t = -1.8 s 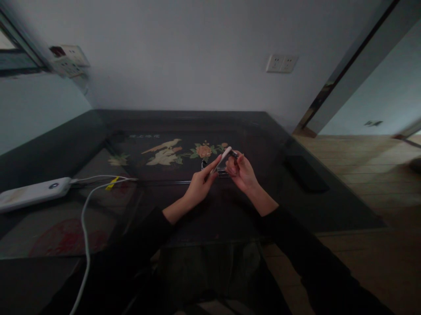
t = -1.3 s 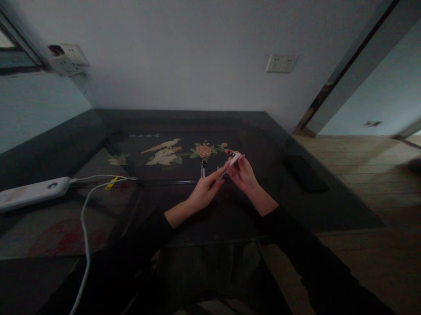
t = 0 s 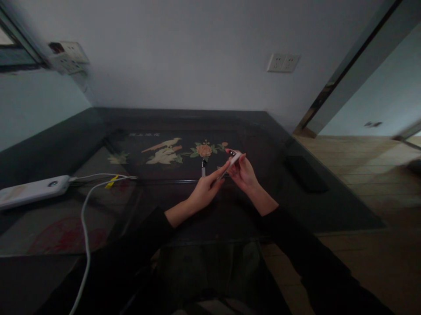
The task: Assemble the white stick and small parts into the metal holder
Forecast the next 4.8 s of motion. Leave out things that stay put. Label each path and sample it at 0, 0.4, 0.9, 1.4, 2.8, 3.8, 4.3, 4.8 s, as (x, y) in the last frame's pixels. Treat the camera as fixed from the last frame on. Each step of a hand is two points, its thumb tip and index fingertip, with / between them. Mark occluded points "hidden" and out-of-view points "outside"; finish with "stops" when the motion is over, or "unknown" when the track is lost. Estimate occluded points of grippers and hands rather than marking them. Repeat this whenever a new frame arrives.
white stick: (233, 161) (228, 158) (227, 157) (233, 161) (228, 158) (230, 160) (225, 155) (232, 161)
left hand: (224, 181)/(228, 162) (220, 177)/(222, 158) (219, 177)/(222, 159) (224, 180)/(228, 162) (220, 176)/(223, 158) (222, 179)/(226, 161) (219, 175)/(220, 157) (224, 181)/(228, 161)

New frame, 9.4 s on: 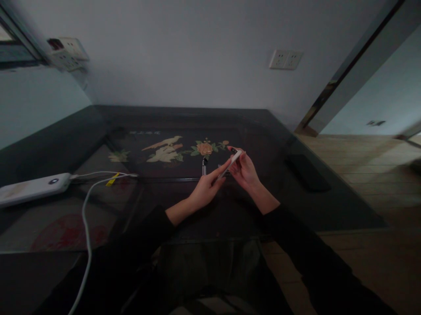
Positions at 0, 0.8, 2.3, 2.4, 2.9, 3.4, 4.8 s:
white stick: (234, 160) (226, 154) (233, 159) (234, 159) (226, 155) (232, 158) (233, 159)
left hand: (224, 179)/(229, 160) (220, 174)/(222, 155) (224, 179)/(229, 159) (225, 179)/(230, 159) (220, 174)/(222, 155) (223, 178)/(227, 159) (225, 179)/(230, 159)

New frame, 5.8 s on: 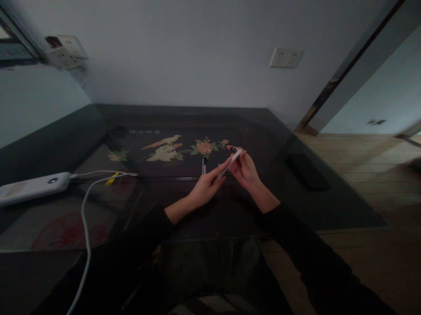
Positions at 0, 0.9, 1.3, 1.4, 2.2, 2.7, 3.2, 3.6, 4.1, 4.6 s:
white stick: (234, 158) (229, 156) (234, 158) (234, 158) (229, 155) (231, 156) (228, 154) (233, 159) (226, 153) (233, 159)
left hand: (225, 178)/(230, 158) (222, 175)/(225, 156) (225, 179)/(230, 159) (225, 178)/(229, 158) (221, 176)/(224, 156) (223, 176)/(227, 156) (221, 175)/(223, 156) (225, 179)/(230, 159) (221, 172)/(223, 154) (226, 179)/(230, 159)

